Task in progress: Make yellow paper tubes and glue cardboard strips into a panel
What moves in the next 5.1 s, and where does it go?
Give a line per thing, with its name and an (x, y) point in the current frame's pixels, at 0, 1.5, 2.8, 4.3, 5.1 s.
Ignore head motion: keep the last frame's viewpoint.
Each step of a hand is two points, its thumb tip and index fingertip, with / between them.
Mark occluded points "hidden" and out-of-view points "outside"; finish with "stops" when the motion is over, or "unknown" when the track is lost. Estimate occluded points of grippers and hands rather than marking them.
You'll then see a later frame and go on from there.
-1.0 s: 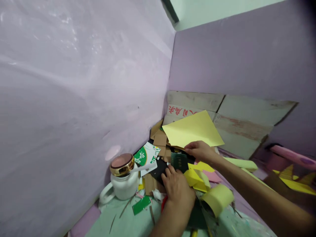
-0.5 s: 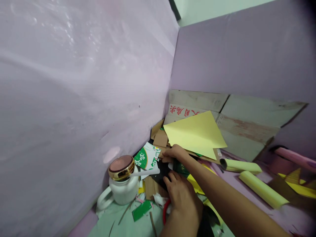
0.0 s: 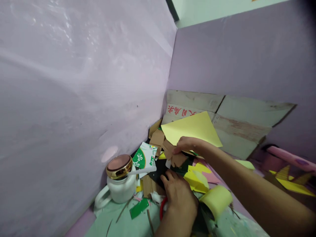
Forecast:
brown cardboard strip: (175, 156) hidden outside outside outside
left hand: (189, 192)/(177, 178) outside outside outside outside

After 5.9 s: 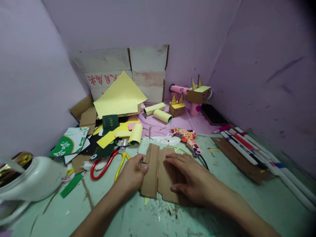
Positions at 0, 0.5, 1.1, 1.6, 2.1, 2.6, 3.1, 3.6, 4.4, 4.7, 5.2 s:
brown cardboard strip: (151, 171) (153, 176) (155, 176) (155, 177) (155, 178) (155, 174) stops
brown cardboard panel: (175, 177) (179, 180) (179, 179) (180, 180) (179, 180) (180, 180) (180, 178) (179, 178) (180, 176) (180, 179) (183, 180)
left hand: (153, 166)/(152, 164) (152, 172)/(151, 171) (149, 171)/(153, 166) (152, 203)/(156, 163) (160, 201)/(159, 163) (161, 197)/(163, 167) (161, 196)/(163, 167) (160, 197)/(160, 167) (163, 196)/(160, 162) (162, 195)/(161, 162) (156, 169)/(149, 158)
right hand: (175, 189)/(165, 164) (172, 193)/(167, 172) (176, 189)/(167, 173) (180, 199)/(169, 176) (180, 201)/(169, 177) (184, 202)/(165, 185) (178, 198)/(161, 173) (170, 190)/(160, 173) (170, 181)/(159, 167) (169, 181)/(158, 169) (192, 142)/(198, 144)

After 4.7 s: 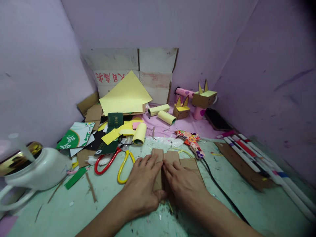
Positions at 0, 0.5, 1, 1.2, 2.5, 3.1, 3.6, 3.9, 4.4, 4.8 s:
floral hot glue gun: (191, 140) (189, 138) (195, 134) (209, 124) (193, 142) stops
left hand: (163, 193)/(163, 162) (159, 168)/(152, 157) (155, 163)/(150, 149) (156, 157)/(153, 158) (162, 152)/(160, 152) stops
right hand: (171, 181)/(160, 168) (195, 144)/(200, 147) (194, 140)/(199, 144) (201, 141)/(202, 141) (192, 156)/(186, 151) (192, 157)/(187, 152) (193, 156)/(186, 146) (193, 156)/(185, 142) (193, 158)/(187, 150) (192, 158)/(187, 151)

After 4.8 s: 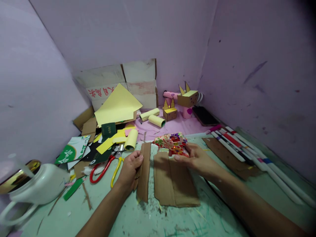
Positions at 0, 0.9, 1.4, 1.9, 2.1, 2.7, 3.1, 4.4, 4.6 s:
brown cardboard strip: (143, 172) (143, 173) (143, 173) (143, 173) (143, 172) (142, 171) (141, 170) (137, 167) (137, 167)
floral hot glue gun: (173, 143) (173, 143) (173, 144) (173, 145) (173, 146) (171, 151) (169, 154) (168, 159) (167, 160)
left hand: (148, 156)/(146, 156) (147, 156)/(146, 156) (147, 157)/(146, 157) (147, 156)/(145, 157) (147, 156)/(145, 157) (145, 155)/(143, 156) (143, 154)/(142, 155) (139, 151)/(138, 152) (139, 151)/(139, 152)
right hand: (172, 157)/(170, 151) (171, 158)/(168, 150) (171, 158)/(169, 152) (171, 160)/(171, 154) (171, 161)/(169, 155) (172, 167)/(171, 160) (171, 170)/(172, 164) (169, 175)/(167, 170) (168, 176)/(163, 168)

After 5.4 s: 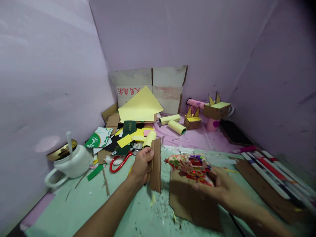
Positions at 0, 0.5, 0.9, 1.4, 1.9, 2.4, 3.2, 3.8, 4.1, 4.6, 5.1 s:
brown cardboard strip: (156, 165) (155, 165) (155, 165) (155, 165) (153, 163) (153, 163) (153, 162) (153, 163) (153, 162) (155, 168) (160, 177)
floral hot glue gun: (191, 167) (188, 170) (188, 172) (188, 175) (187, 181) (187, 183) (187, 183) (187, 183) (187, 189) (210, 150) (206, 158)
left hand: (157, 150)/(155, 153) (158, 151)/(156, 154) (158, 150)/(156, 153) (158, 150)/(156, 153) (156, 149)/(154, 151) (155, 149)/(154, 150) (155, 149)/(153, 150) (155, 149)/(153, 150) (155, 149)/(153, 149) (158, 152)/(154, 154) (162, 160)/(158, 163)
right hand: (189, 187)/(183, 175) (186, 190)/(181, 181) (187, 192)/(185, 186) (189, 194)/(188, 188) (191, 201)/(187, 194) (195, 210)/(191, 203) (193, 206)/(183, 198) (192, 205)/(183, 196) (197, 214)/(186, 206) (208, 165)/(212, 168) (209, 165)/(212, 161)

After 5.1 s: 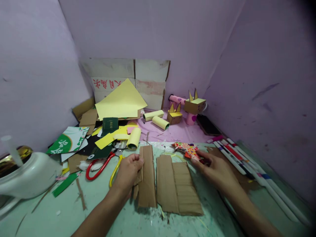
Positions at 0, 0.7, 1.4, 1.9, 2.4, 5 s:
brown cardboard strip: (146, 177) (149, 179) (149, 176) (150, 177) (150, 177) (119, 135)
brown cardboard panel: (177, 186) (179, 180) (178, 180) (178, 180) (178, 180) (183, 192)
left hand: (148, 159)/(144, 162) (152, 164)/(146, 165) (151, 162)/(148, 163) (152, 163)/(149, 164) (152, 163)/(149, 164) (112, 137)/(110, 133)
right hand: (191, 157)/(193, 153) (177, 176)/(166, 163) (179, 179)/(165, 163) (179, 180)/(165, 163) (180, 180)/(165, 163) (177, 169)/(176, 152)

